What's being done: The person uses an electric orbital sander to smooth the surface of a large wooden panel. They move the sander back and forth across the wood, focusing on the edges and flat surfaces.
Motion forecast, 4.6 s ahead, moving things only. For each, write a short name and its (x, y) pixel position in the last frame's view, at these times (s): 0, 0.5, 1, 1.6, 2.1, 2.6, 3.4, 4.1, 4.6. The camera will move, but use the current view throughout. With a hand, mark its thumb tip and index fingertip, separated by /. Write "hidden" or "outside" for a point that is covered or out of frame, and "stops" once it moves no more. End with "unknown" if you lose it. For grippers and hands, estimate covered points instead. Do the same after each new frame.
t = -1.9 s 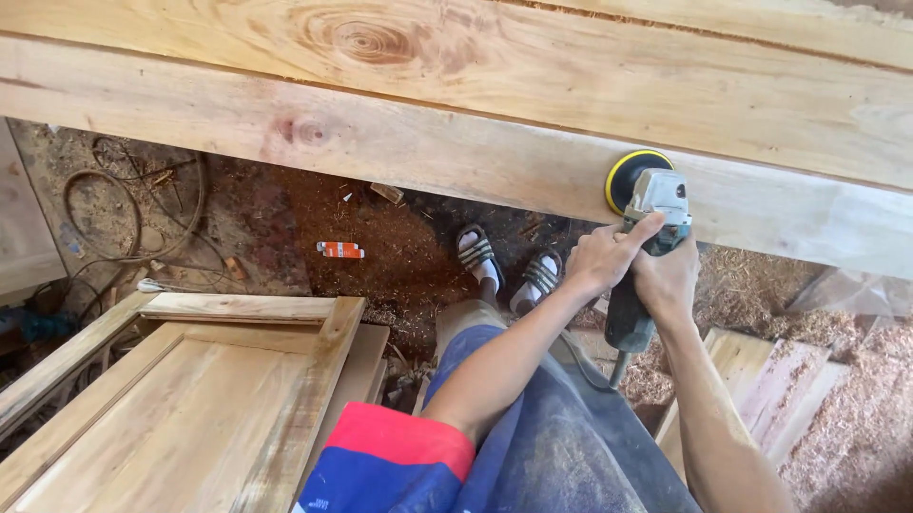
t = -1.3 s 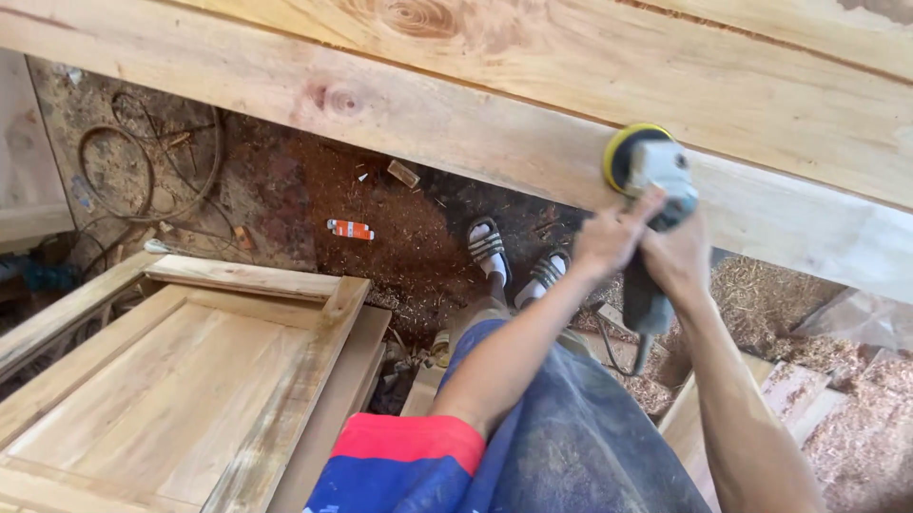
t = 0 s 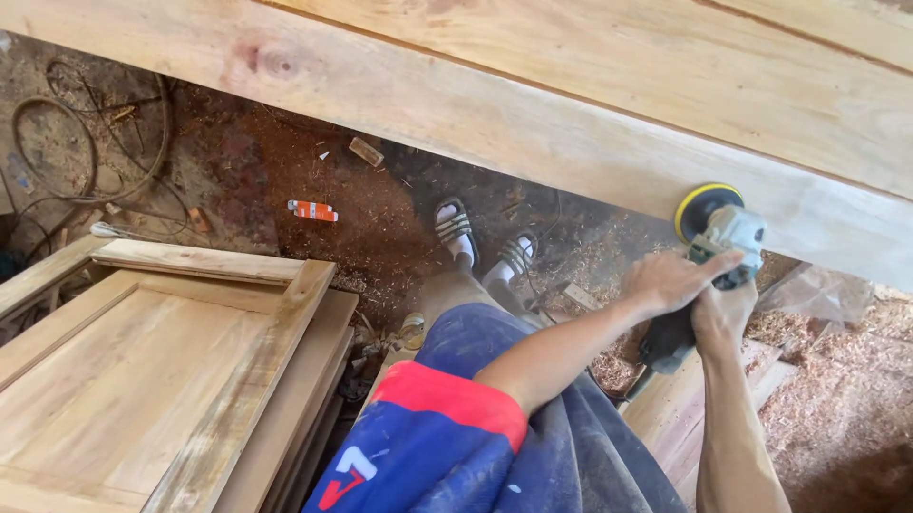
electric sander with yellow-rimmed disc: (722, 262) (714, 248) (793, 267) (784, 265) (578, 202) (330, 129) (240, 86) (394, 93) (637, 182)
left hand: (747, 259)/(694, 269) (745, 238)/(696, 249) (845, 258)/(767, 265) (828, 255)/(756, 266) (576, 187)/(564, 211) (306, 107)/(351, 147) (203, 64)/(271, 112) (367, 56)/(395, 112) (631, 142)/(589, 187)
right hand: (660, 267)/(678, 254) (670, 254)/(705, 244) (737, 265)/(763, 261) (746, 258)/(774, 264) (540, 210)/(588, 205) (281, 141)/(345, 132) (195, 106)/(253, 81) (353, 92)/(406, 92) (599, 188)/(623, 188)

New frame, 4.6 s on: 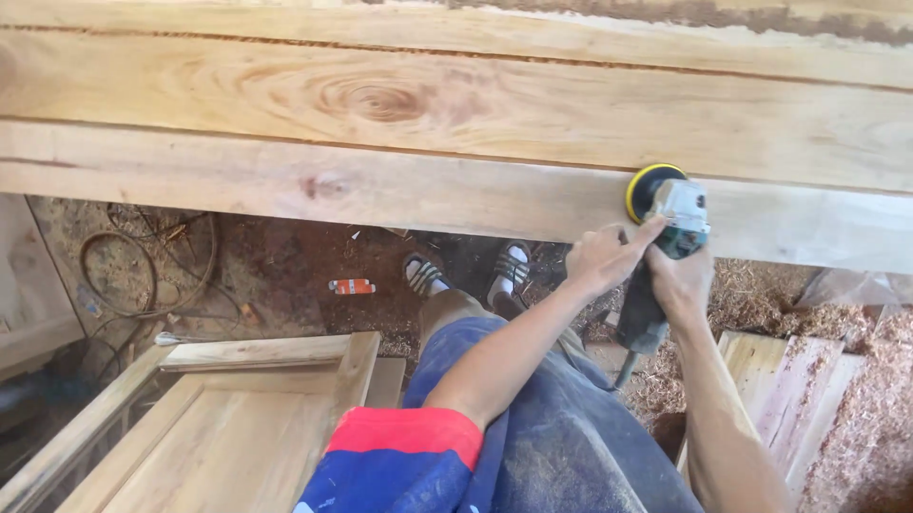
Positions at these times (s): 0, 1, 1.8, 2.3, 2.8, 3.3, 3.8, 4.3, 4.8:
electric sander with yellow-rimmed disc: (675, 238) (591, 248) (670, 225) (853, 250) (595, 235) (291, 199) (235, 188) (316, 187) (335, 192)
left hand: (668, 216)/(630, 247) (514, 311)/(507, 297) (676, 218)/(648, 236) (883, 237)/(801, 257) (593, 224)/(585, 249) (247, 189)/(316, 211) (182, 181)/(275, 201) (288, 179)/(350, 201) (307, 179)/(366, 203)
right hand: (639, 244)/(660, 239) (555, 258)/(600, 244) (616, 221)/(645, 217) (800, 242)/(809, 249) (552, 231)/(594, 222) (257, 211)/(312, 198) (204, 222)/(247, 206) (274, 222)/(312, 205) (298, 214)/(343, 197)

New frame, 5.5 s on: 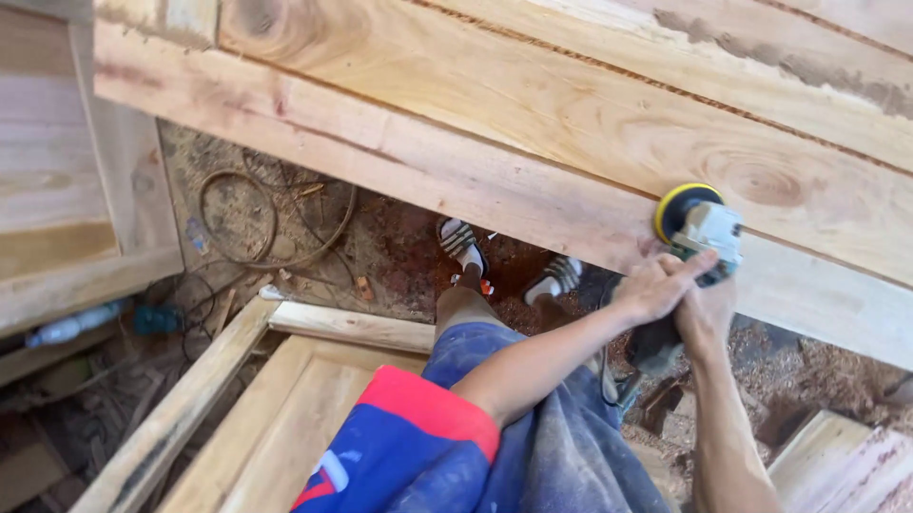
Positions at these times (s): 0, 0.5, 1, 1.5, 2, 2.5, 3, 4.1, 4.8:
electric sander with yellow-rimmed disc: (702, 261) (627, 236) (673, 266) (479, 190) (562, 270) (559, 284) (722, 316) (590, 224) (352, 147)
left hand: (726, 249)/(678, 272) (644, 226)/(621, 243) (690, 261)/(649, 277) (471, 165)/(471, 194) (562, 265)/(549, 289) (556, 279)/(551, 301) (741, 305)/(712, 340) (601, 208)/(580, 235) (317, 121)/(370, 163)
right hand: (639, 253)/(677, 254) (588, 224)/(619, 226) (641, 235)/(664, 241) (450, 186)/(492, 182) (532, 264)/(569, 259) (542, 279)/(582, 279) (690, 308)/(705, 301) (570, 219)/(600, 222) (324, 160)/(371, 144)

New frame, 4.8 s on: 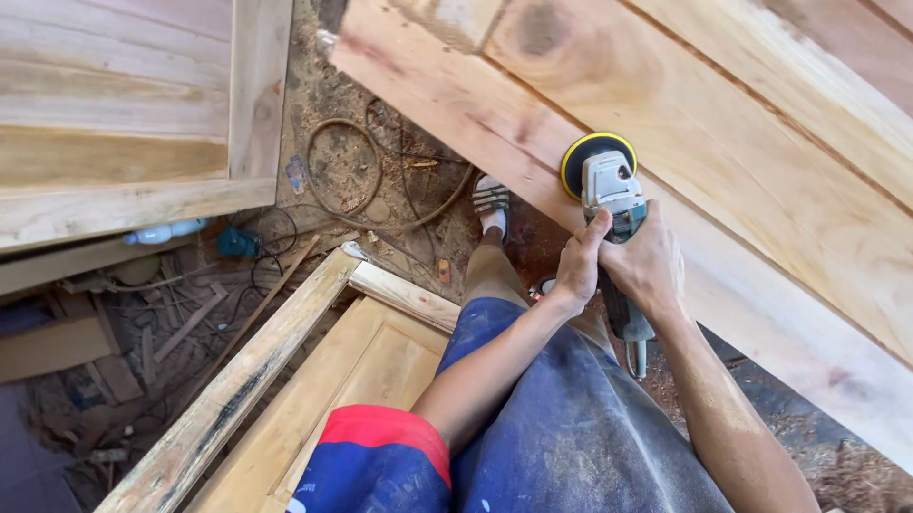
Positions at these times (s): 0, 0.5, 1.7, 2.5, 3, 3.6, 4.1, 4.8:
electric sander with yellow-rimmed disc: (616, 221) (531, 149) (504, 121) (463, 150) (618, 258) (625, 286) (554, 234) (574, 226)
left hand: (620, 203)/(606, 227) (529, 114)/(542, 158) (491, 97)/(499, 144) (446, 126)/(478, 167) (607, 251)/(620, 262) (631, 279)/(615, 287) (549, 224)/(552, 245) (568, 215)/(569, 238)
right hand: (588, 229)/(628, 217) (492, 152)/(544, 148) (456, 120)/(510, 115) (423, 161)/(491, 125) (578, 253)/(620, 247) (588, 285)/(630, 285) (512, 231)/(562, 232) (508, 207)/(557, 205)

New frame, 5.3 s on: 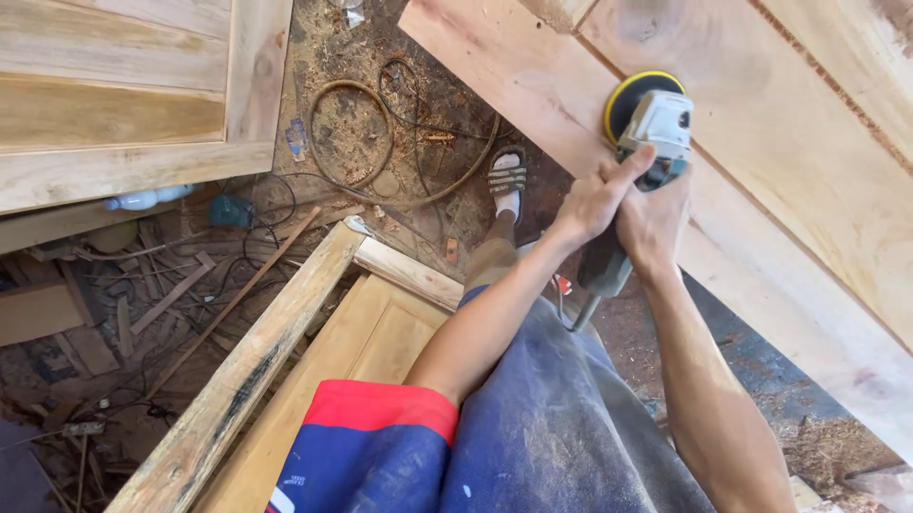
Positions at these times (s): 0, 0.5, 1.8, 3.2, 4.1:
electric sander with yellow-rimmed disc: (652, 164) (587, 145) (574, 161) (509, 4) outside
left hand: (661, 156)/(622, 178) (586, 127)/(575, 169) (565, 147)/(566, 179) outside/(505, 53) outside
right hand: (599, 155)/(649, 162) (539, 149)/(593, 149) (525, 165)/(580, 157) (457, 7)/(512, 7) outside

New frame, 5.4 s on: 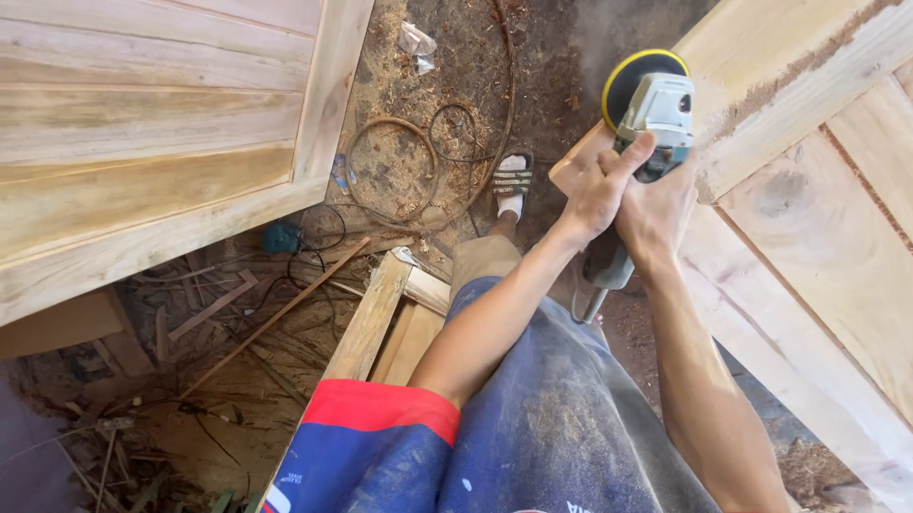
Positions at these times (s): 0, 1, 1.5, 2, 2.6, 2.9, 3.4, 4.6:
electric sander with yellow-rimmed disc: (651, 154) (685, 245) (731, 247) (721, 235) (742, 246) (726, 195) (700, 208) (744, 210)
left hand: (680, 134)/(649, 162) (720, 250)/(668, 263) (769, 236)/(707, 259) (755, 220)/(695, 241) (781, 231)/(715, 251) (761, 187)/(704, 206) (705, 195)/(688, 233) (787, 186)/(740, 221)
right hand: (600, 147)/(656, 150) (647, 199)/(693, 214) (697, 205)/(729, 224) (683, 199)/(721, 216) (684, 216)/(730, 232) (679, 178)/(738, 189) (659, 203)/(707, 195) (698, 215)/(743, 219)

